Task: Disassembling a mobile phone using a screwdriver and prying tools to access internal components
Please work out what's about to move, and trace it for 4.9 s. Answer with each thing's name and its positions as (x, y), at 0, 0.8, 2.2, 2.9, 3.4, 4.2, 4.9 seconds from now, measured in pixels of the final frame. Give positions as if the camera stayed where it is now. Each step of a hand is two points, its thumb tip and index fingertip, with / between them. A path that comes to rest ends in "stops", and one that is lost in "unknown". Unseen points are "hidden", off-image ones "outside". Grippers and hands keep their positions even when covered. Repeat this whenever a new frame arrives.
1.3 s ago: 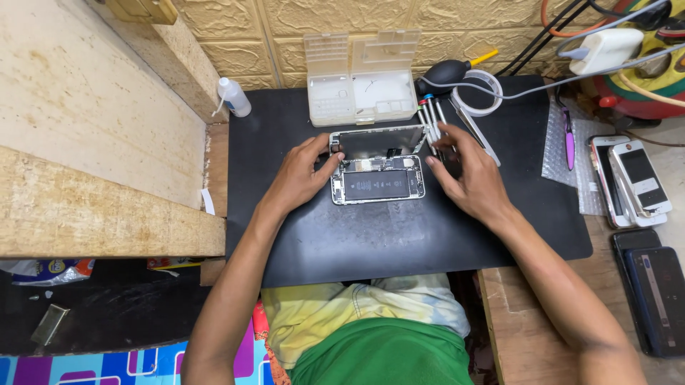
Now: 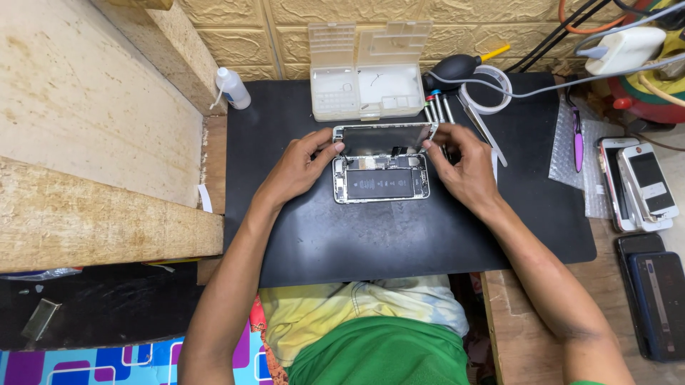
right hand: (426, 144)/(433, 131) (402, 162)/(404, 167) (419, 172)/(417, 167) (401, 161)/(396, 160) (398, 162)/(397, 161) (404, 164)/(395, 161) (409, 163)/(396, 157)

